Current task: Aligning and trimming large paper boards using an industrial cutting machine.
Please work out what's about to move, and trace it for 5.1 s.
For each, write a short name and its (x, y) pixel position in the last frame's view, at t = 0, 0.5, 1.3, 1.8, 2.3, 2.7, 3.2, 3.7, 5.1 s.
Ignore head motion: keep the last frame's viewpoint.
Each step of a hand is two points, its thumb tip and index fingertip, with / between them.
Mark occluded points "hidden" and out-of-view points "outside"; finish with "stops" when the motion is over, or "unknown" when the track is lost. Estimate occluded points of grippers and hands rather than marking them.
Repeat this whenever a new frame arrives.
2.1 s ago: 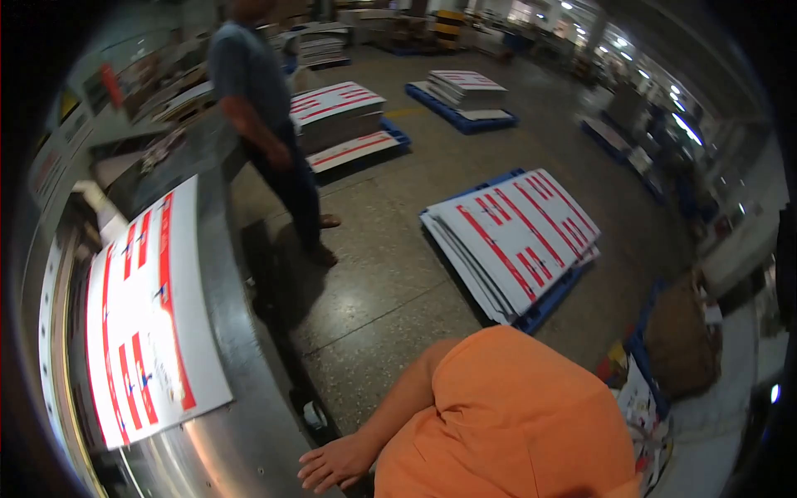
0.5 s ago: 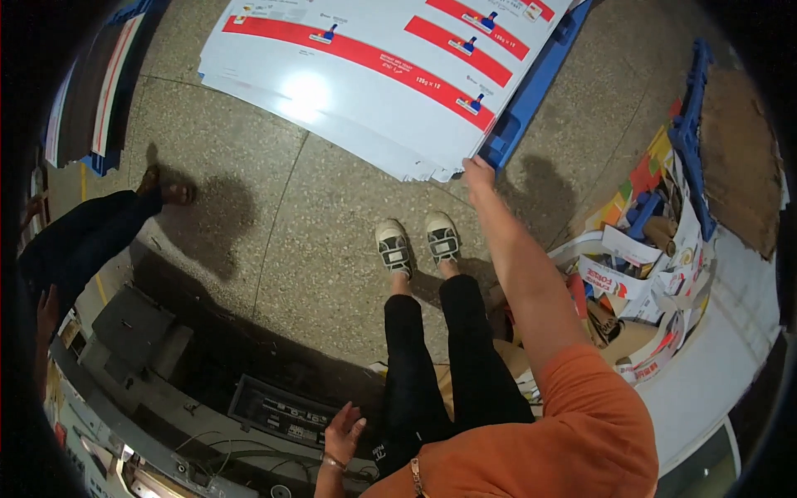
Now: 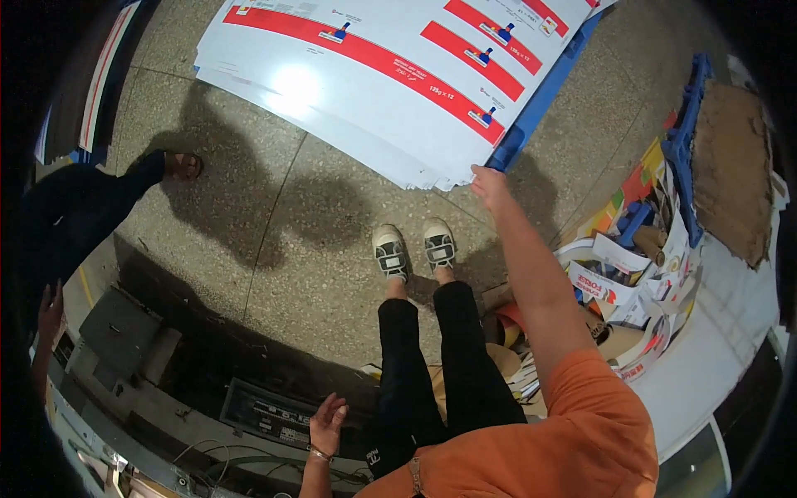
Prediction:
batch of large white and red printed paper boards: (392, 50) (384, 53) (397, 66) (414, 0) hidden (284, 79) (212, 102) (219, 49) (303, 116)
left hand: (343, 410)/(335, 395) (338, 406)/(332, 394) (337, 387)/(332, 376) (424, 146)/(437, 148) (380, 148)/(370, 122) (297, 277)/(297, 263) (302, 322)/(324, 276) (317, 278)/(323, 257) (310, 363)/(297, 355)
right hand: (471, 165)/(472, 168) (477, 163)/(477, 169) (476, 165)/(476, 170) (475, 151)/(467, 143) (461, 216)/(456, 172) (374, 229)/(368, 224) (365, 208)/(347, 205) (451, 155)/(426, 152) (462, 137)/(440, 140)

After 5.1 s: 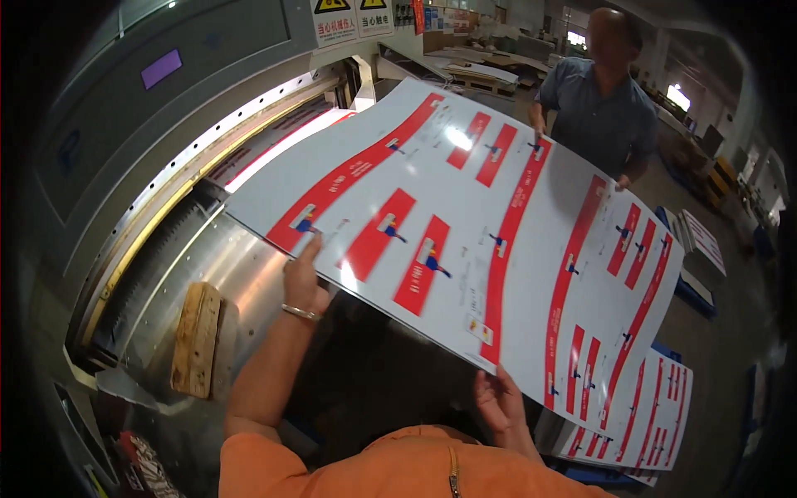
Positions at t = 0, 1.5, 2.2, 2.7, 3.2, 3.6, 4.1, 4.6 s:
batch of large white and red printed paper boards: (498, 243) (567, 257) (522, 273) (588, 319) (604, 343) (640, 324) (612, 317) (606, 311)
left hand: (318, 235)/(320, 230) (351, 224)/(357, 225) (328, 283)/(327, 280) (485, 387)/(463, 379) (532, 396)/(518, 393) (559, 412)/(544, 404) (526, 395)/(502, 391) (530, 391)/(491, 399)
right hand: (500, 368)/(490, 356) (630, 356)/(658, 350) (660, 400)/(657, 398) (664, 379)/(653, 372) (642, 387)/(629, 386) (655, 419)/(643, 411) (637, 413)/(618, 413) (625, 419)/(610, 415)

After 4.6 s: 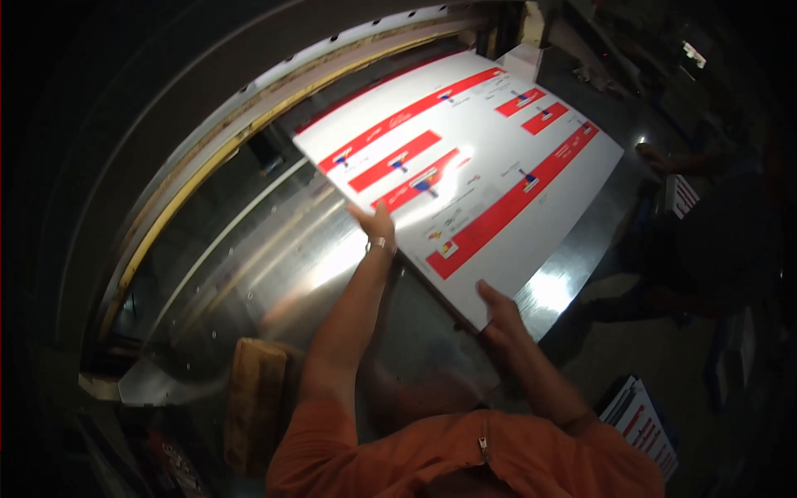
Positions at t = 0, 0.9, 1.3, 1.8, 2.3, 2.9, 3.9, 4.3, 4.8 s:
batch of large white and red printed paper boards: (455, 131) (461, 138) (483, 130) (482, 126) (462, 145) (442, 170) (471, 168) (486, 142) (490, 132)
left hand: (383, 202)/(351, 202) (393, 203)/(361, 203) (388, 201)/(370, 196) (382, 202)/(370, 191) (389, 194)/(357, 192) (400, 200)/(357, 201) (416, 255)/(393, 238) (399, 229)/(371, 216) (402, 232)/(382, 213)
right hand: (487, 280)/(477, 277) (495, 268)/(493, 260) (488, 273)/(491, 260) (484, 261)/(483, 250) (485, 254)/(484, 252) (489, 237)/(483, 241) (492, 283)/(494, 288) (515, 259)/(535, 250) (492, 252)/(518, 238)

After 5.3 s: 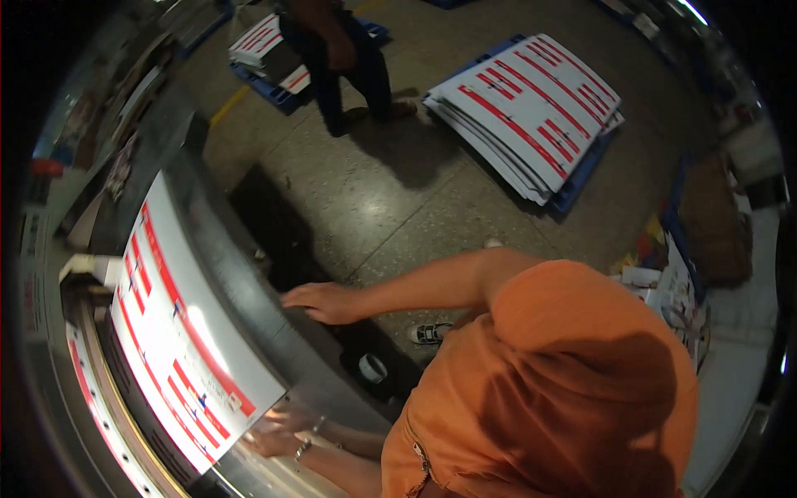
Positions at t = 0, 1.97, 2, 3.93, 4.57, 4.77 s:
wooden block: hidden hidden hidden outside (351, 429) (336, 404)
left hand: (247, 430)/(241, 435) (475, 238)/(467, 242) (474, 239)/(465, 244) outside (406, 443)/(351, 467) (405, 436)/(346, 461)
right hand: (311, 314)/(288, 304) (555, 181)/(556, 185) (555, 181)/(554, 185) (470, 248)/(459, 245) (397, 427)/(353, 472) (372, 398)/(328, 448)

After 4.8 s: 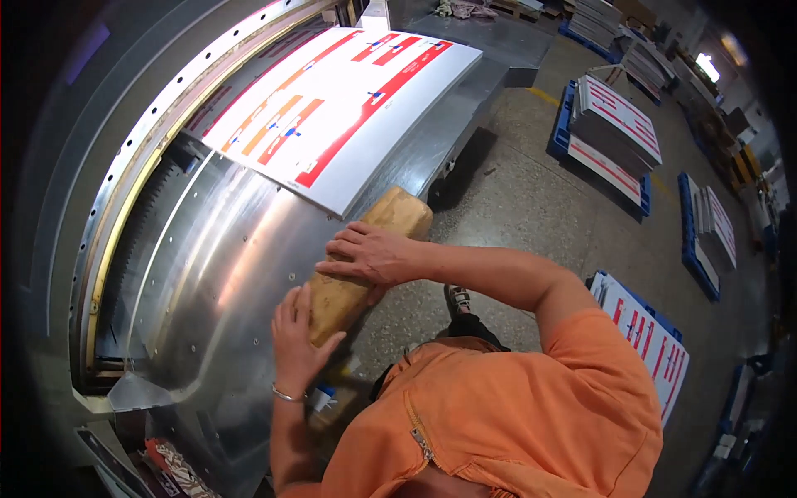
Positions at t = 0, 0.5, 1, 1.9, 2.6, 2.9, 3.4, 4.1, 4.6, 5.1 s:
wooden block: (361, 268) (418, 185) (422, 136) (442, 120) (451, 110) (448, 103) (430, 151) (403, 159) (344, 249) (304, 262)
left hand: (344, 336)/(310, 287) (415, 237)/(388, 195) (422, 175)/(396, 140) (446, 150)/(419, 116) (454, 141)/(428, 111) (455, 134)/(430, 104) (438, 193)/(405, 158) (405, 205)/(371, 171) (315, 300)/(288, 266) (328, 272)/(290, 279)
right hand: (373, 299)/(321, 268) (441, 203)/(397, 170) (445, 150)/(408, 119) (459, 130)/(426, 97) (468, 124)/(437, 91) (466, 118)/(434, 85) (449, 165)/(408, 128) (417, 180)/(380, 139) (350, 277)/(306, 239) (348, 275)/(329, 252)

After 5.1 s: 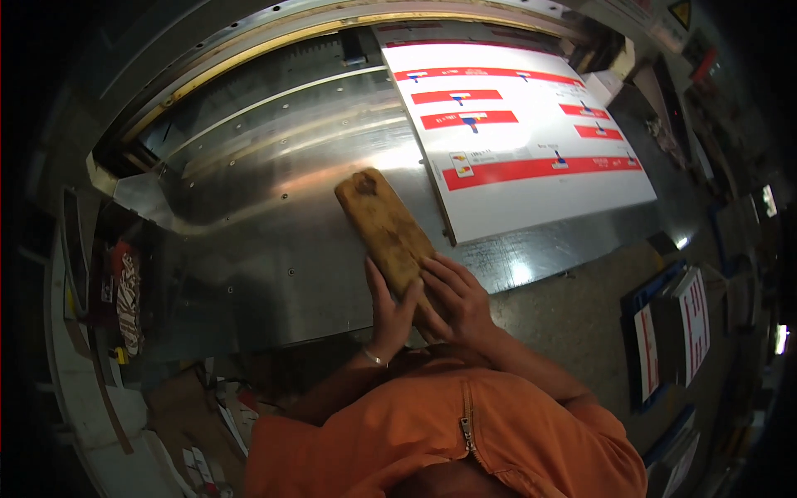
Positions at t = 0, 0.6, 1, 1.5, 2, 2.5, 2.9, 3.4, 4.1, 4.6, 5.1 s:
wooden block: (392, 247) (418, 187) (419, 186) (402, 186) (259, 214) (232, 238) (226, 250) stops
left hand: (408, 279)/(369, 252) (415, 177)/(390, 160) (414, 183)/(405, 154) (425, 207)/(424, 184) (267, 214)/(265, 195) (238, 226)/(232, 209) (269, 303)/(267, 294) (316, 363)/(316, 358) (413, 319)/(399, 313) (410, 309)/(388, 306) (413, 298)/(393, 307)
right hand: (426, 304)/(428, 272) (479, 234)/(497, 204) (470, 241)/(483, 214) (469, 240)/(482, 214) (471, 238)/(483, 213) (472, 235)/(483, 210) (470, 231)/(482, 206) (505, 235)/(520, 210) (549, 264)/(566, 244) (547, 277)/(567, 259) (580, 263)/(592, 259)

